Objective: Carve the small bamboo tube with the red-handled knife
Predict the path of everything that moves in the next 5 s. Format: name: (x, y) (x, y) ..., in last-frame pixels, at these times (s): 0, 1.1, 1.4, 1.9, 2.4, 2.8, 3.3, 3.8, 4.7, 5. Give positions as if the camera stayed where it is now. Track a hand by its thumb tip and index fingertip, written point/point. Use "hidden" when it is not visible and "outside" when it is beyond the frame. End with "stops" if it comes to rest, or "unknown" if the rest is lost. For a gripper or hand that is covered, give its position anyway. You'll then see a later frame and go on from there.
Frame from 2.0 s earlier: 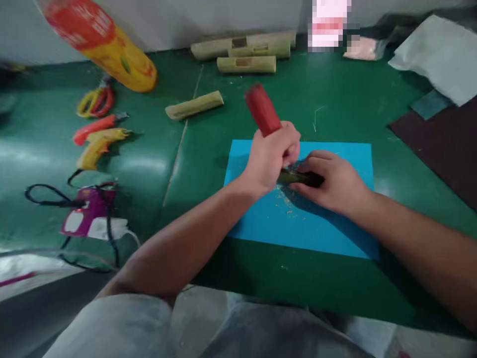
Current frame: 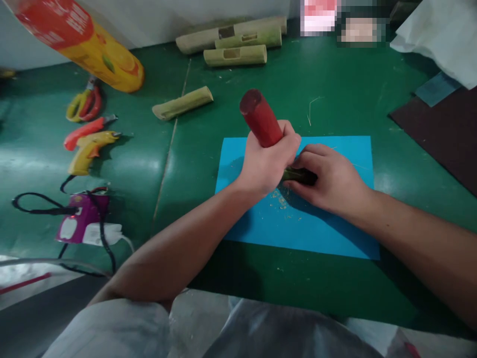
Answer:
red-handled carving knife: (267, 129) (266, 136) (271, 135) (259, 120) (271, 127) (260, 120) (270, 123) (265, 124) (262, 123) (270, 129)
left hand: (299, 137)/(280, 159) (302, 135)/(284, 157) (302, 137)/(287, 158) (294, 123)/(277, 149) (299, 139)/(282, 158) (296, 130)/(281, 152) (300, 138)/(280, 158) (295, 136)/(283, 154) (293, 133)/(280, 155) (300, 142)/(287, 159)

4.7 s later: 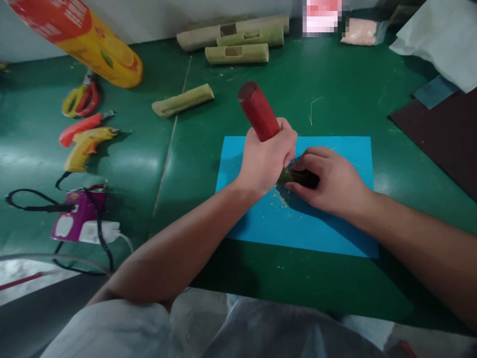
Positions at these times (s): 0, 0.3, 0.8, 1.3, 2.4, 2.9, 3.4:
red-handled carving knife: (265, 121) (273, 128) (263, 121) (260, 120) (267, 123) (257, 119) (273, 133)
left hand: (296, 133)/(283, 154) (303, 141)/(289, 158) (294, 133)/(280, 154) (292, 137)/(273, 156) (296, 132)/(282, 154) (291, 133)/(274, 155) (300, 137)/(283, 156)

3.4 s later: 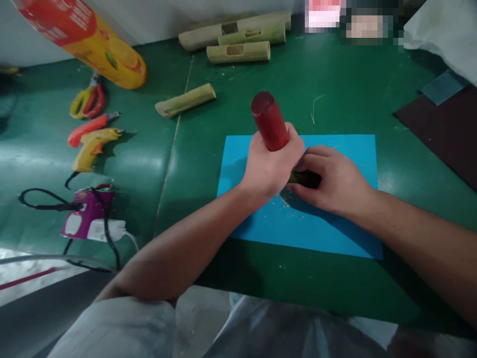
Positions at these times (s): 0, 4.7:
red-handled carving knife: (274, 131) (359, 131)
left hand: (301, 136)/(284, 155) (410, 97)/(363, 145)
right hand: (289, 185)/(296, 182) (284, 180)/(284, 169)

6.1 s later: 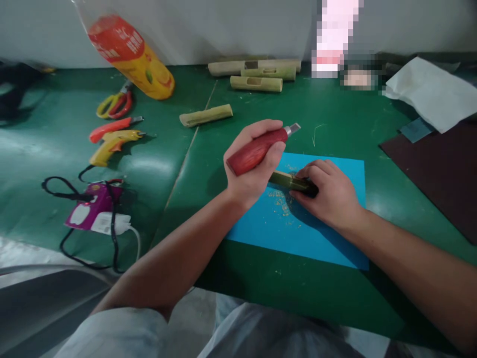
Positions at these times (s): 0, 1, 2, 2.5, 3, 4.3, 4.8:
red-handled carving knife: (262, 148) (252, 149) (272, 163) (279, 158) (279, 138) (285, 145) (272, 135)
left hand: (283, 140)/(279, 127) (284, 132)/(280, 151) (303, 167)/(295, 176) (307, 158)/(290, 173) (305, 154)/(280, 168) (307, 154)/(293, 170) (303, 149)/(282, 168)
right hand: (293, 189)/(295, 182) (292, 190)/(293, 181) (292, 189)/(296, 187) (291, 188)/(293, 189) stops

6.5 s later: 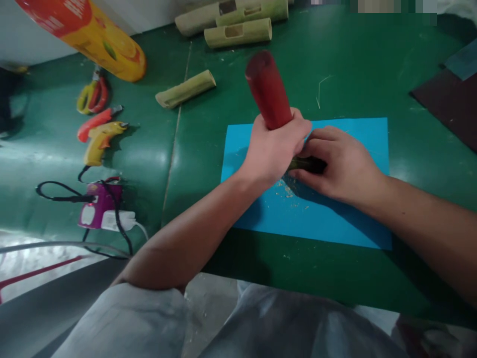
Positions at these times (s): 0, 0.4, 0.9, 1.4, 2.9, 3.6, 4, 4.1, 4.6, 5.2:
red-handled carving knife: (274, 104) (267, 101) (269, 96) (277, 108) (270, 112) (266, 114) (255, 105) (244, 111) (268, 111) (266, 113)
left hand: (308, 120)/(284, 144) (307, 109)/(287, 140) (305, 117)/(279, 144) (308, 116)/(294, 141) (303, 117)/(289, 143) (304, 121)/(291, 147) (304, 121)/(274, 153) (296, 119)/(273, 151) (320, 90)/(296, 149) (312, 105)/(302, 114)

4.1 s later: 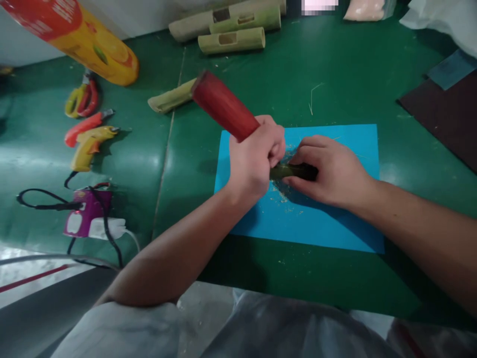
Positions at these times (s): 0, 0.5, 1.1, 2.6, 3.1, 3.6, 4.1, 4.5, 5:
red-handled carving knife: (237, 117) (260, 118) (259, 120) (267, 111) (264, 118) (267, 114) (269, 118) (255, 118) (268, 125)
left hand: (288, 125)/(266, 156) (310, 98)/(289, 155) (304, 113)/(294, 121) (315, 85)/(284, 123) (308, 110)/(284, 139) (321, 113)/(288, 150) (298, 136)/(280, 156) (293, 129)/(270, 151) (304, 130)/(282, 155)

